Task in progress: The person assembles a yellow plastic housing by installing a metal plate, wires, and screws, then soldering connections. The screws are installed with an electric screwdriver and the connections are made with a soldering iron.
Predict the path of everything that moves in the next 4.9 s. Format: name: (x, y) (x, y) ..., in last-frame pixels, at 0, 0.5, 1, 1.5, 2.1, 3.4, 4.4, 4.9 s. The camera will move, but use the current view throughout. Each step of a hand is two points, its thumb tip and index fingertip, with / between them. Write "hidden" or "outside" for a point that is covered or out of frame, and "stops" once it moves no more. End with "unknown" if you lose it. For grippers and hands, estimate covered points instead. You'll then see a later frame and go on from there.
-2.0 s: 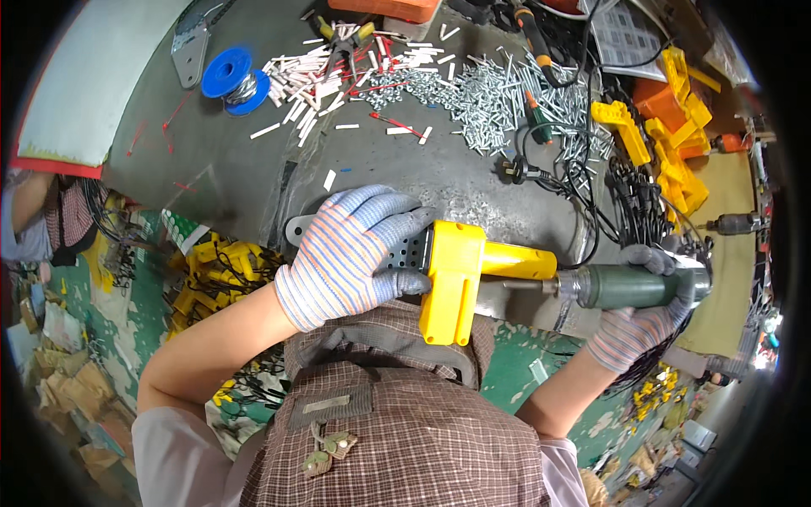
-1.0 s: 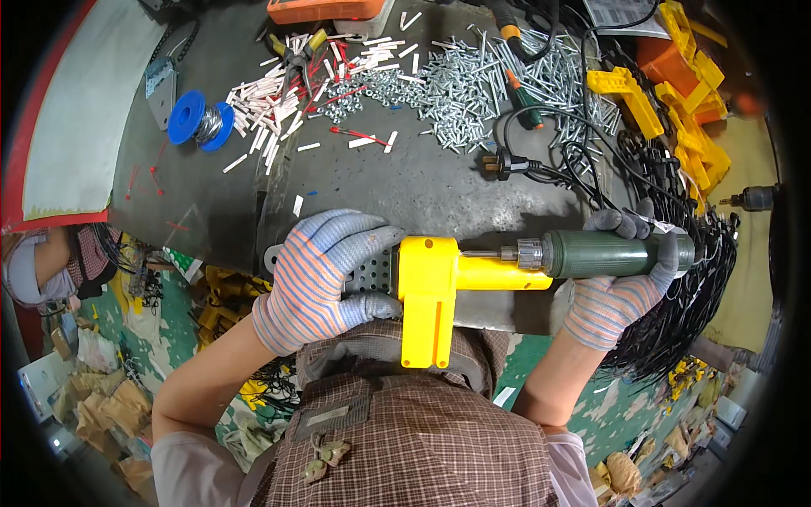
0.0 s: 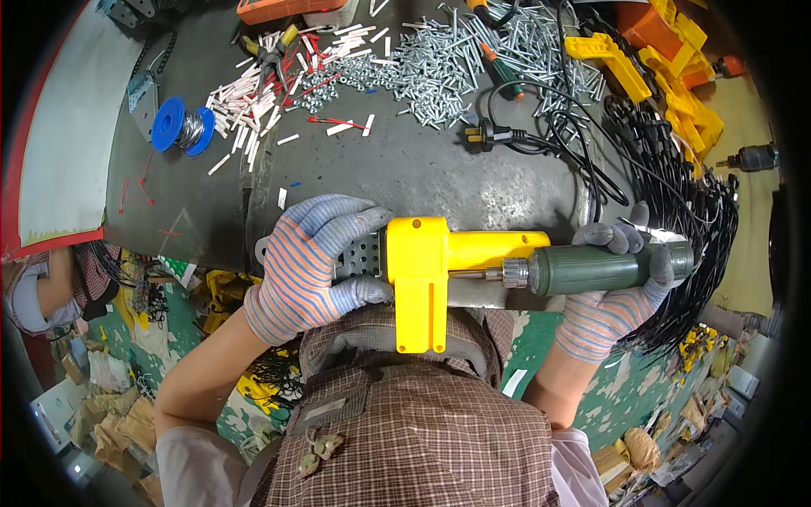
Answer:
assembled yellow pipe welder with power cord: (418, 257) (453, 248) (457, 246) (457, 246) (457, 246) (455, 248) (450, 250) (444, 247)
green electric screwdriver: (588, 269) (605, 276) (607, 275) (608, 274) (606, 269) (609, 284) (616, 288) (602, 255)
left hand: (390, 303)/(381, 216) (420, 285)/(419, 201) (291, 126)/(293, 110) (309, 128)/(315, 111) (309, 128)/(312, 109) (405, 274)/(398, 260) (386, 262)/(383, 234) (396, 228)/(400, 205)
right hand: (664, 255)/(643, 205) (670, 270)/(651, 225) (666, 266)/(647, 229) (671, 263)/(650, 227) (670, 260)/(649, 225) (682, 285)/(661, 247) (687, 285)/(670, 244) (670, 248)/(652, 219)

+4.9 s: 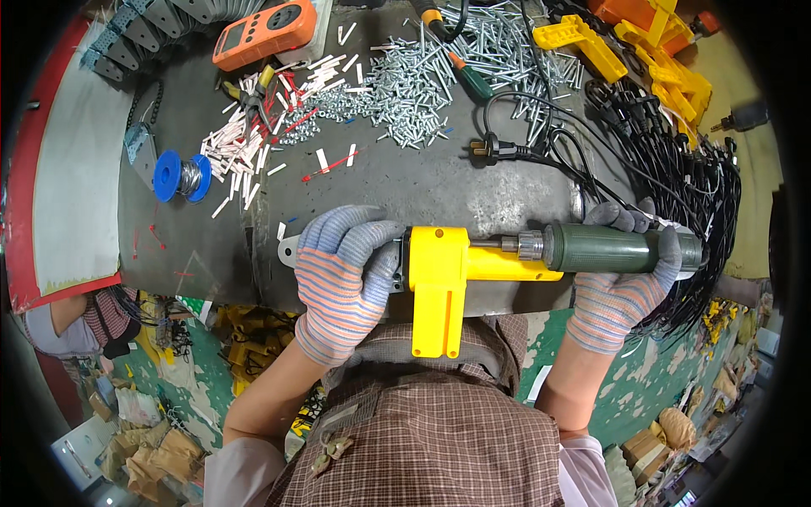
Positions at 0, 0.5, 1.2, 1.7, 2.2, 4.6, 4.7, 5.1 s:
assembled yellow pipe welder with power cord: (438, 264) (441, 266) (441, 266) (434, 268) (433, 266) (425, 260) (427, 260) (360, 286)
green electric screwdriver: (602, 248) (606, 247) (602, 242) (599, 244) (600, 244) (607, 227) (619, 233) (641, 169)
left hand: (392, 250)/(392, 228) (296, 181)/(294, 160) (299, 154)/(296, 141) (386, 263)/(375, 245) (387, 252)/(374, 239) (378, 252)/(380, 223) (373, 257)/(373, 222) (330, 306)/(320, 238)
right hand: (670, 231)/(649, 203) (669, 230)/(648, 196) (666, 218)/(641, 192) (667, 223)/(643, 196) (668, 224)/(643, 193) (674, 206)/(654, 172) (685, 209)/(664, 173) (632, 199)/(660, 162)

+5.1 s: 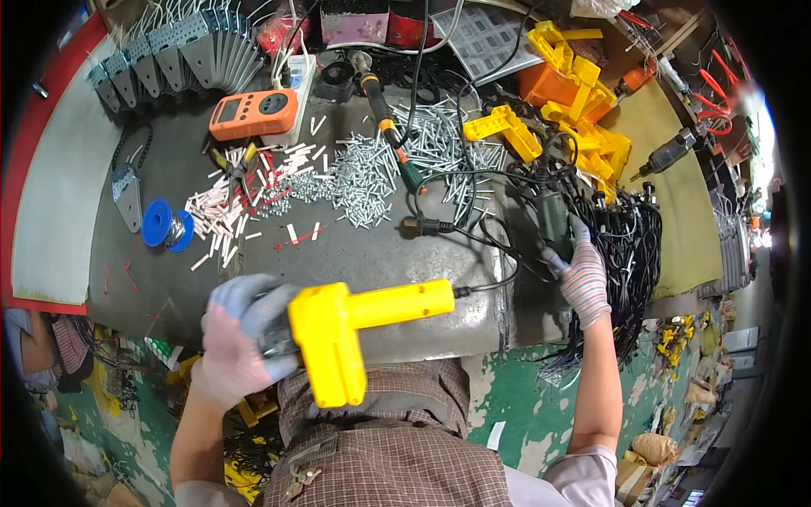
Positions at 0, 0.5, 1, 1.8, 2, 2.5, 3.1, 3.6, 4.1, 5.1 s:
assembled yellow pipe welder with power cord: (324, 327) (289, 340) (272, 318) (242, 323) (242, 323) (242, 323) (242, 323) (242, 323) (237, 327) (241, 314)
green electric screwdriver: (554, 224) (539, 246) stops
sheet of green round stickers: (161, 349) (161, 349) (161, 349) (212, 369) (224, 371) (220, 366) (206, 363) (220, 362) (188, 357) (188, 357)
left hand: (294, 351)/(291, 290) (282, 367)/(241, 310) (291, 355)/(287, 329) (201, 380)/(205, 378) (208, 377)/(210, 370) (205, 376)/(208, 363) (212, 374)/(204, 361) (207, 369)/(201, 354) (264, 367)/(218, 320) (225, 40)/(249, 31)
right hand: (549, 250)/(573, 215) (402, 206)/(408, 197) (307, 73)/(299, 66) (281, 76)/(291, 70) (312, 75)/(317, 71) (200, 303)/(170, 287) (200, 368)/(192, 356) (196, 346)/(182, 338) (251, 302)/(231, 295) (473, 278)/(457, 267)

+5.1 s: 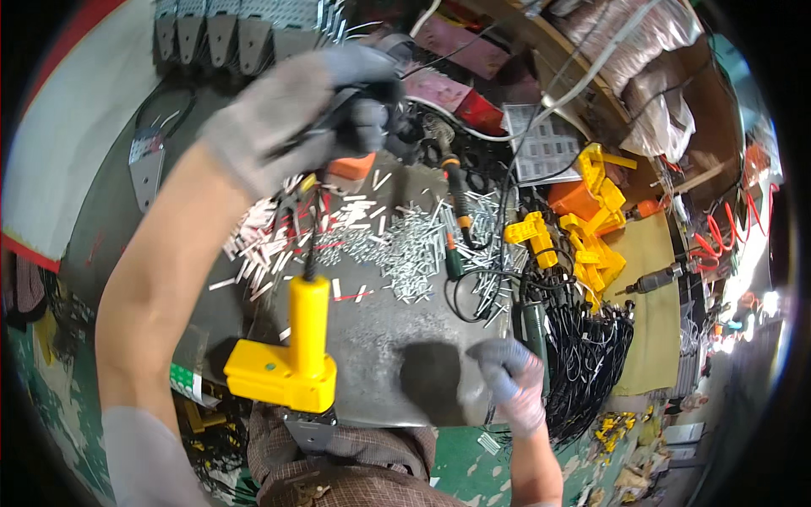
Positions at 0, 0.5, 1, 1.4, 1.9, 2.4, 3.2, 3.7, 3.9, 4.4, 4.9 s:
assembled yellow pipe welder with power cord: (298, 378) (191, 468) (98, 418) hidden hidden hidden hidden hidden hidden hidden hidden
grey metal heating plate with white wires: (147, 165) (147, 165) (147, 165) (147, 165) (147, 161) (353, 344) (367, 383) (379, 387) (377, 386) (375, 389) (382, 390)
black ring gasket: hidden hidden hidden hidden (451, 352) (452, 361) (450, 382) (424, 391) (420, 389) (404, 390) (411, 390)
yellow plastic housing half: hidden hidden hidden hidden hidden hidden hidden hidden hidden (589, 262) (572, 251)
right hand: (486, 367)/(476, 356) (464, 156)/(464, 140) (493, 162)/(502, 145) (541, 226)/(540, 210) (471, 359)/(470, 352) (463, 376)/(467, 373) (460, 387)/(460, 379) (416, 404)/(424, 385) (411, 406)/(418, 389) (579, 267)/(589, 253) (576, 269)/(582, 250)

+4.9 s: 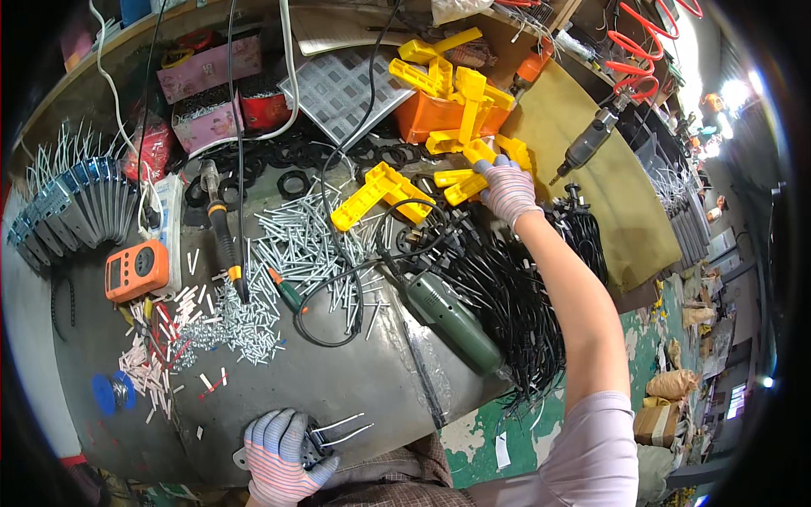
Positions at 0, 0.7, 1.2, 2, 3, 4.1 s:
yellow plastic housing half: (471, 175) (315, 426) (281, 389) (331, 408) (319, 386) (315, 389)
long silver screw: hidden hidden (377, 334) hidden (330, 400) (320, 394)
left hand: (331, 459)/(303, 417) (306, 477)/(280, 432) (283, 436)/(252, 406) (308, 450)/(282, 419) (318, 433)/(283, 406) (314, 428)/(284, 393)
right hand: (487, 191)/(482, 167) (359, 436)/(335, 403) (397, 336)/(388, 325) (348, 421)/(350, 393) (358, 416)/(342, 385) (356, 415)/(325, 385)

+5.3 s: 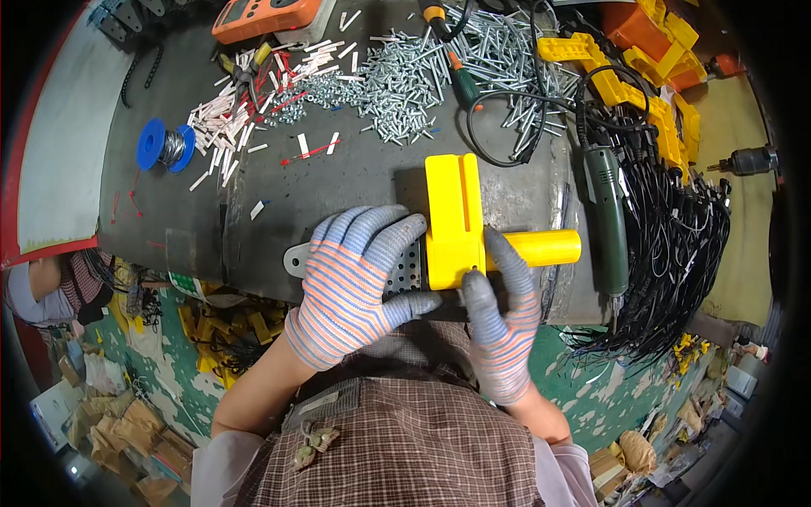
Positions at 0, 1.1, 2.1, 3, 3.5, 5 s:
green electric screwdriver: (607, 222) (665, 304) (601, 290) (606, 290) (605, 289) (617, 291)
grey metal heating plate with white wires: (374, 262) (371, 262) (372, 256) (369, 253) (365, 243) (368, 251)
left hand: (430, 300)/(420, 220) (427, 297)/(419, 226) (429, 303)/(423, 220) (321, 110)/(320, 101) (394, 291)/(386, 278) (384, 263)/(377, 233)
right hand: (464, 284)/(490, 233) (708, 293)/(688, 217) (670, 292)/(648, 232) (676, 286)/(652, 236) (679, 288)/(653, 231) (684, 301)/(665, 242)

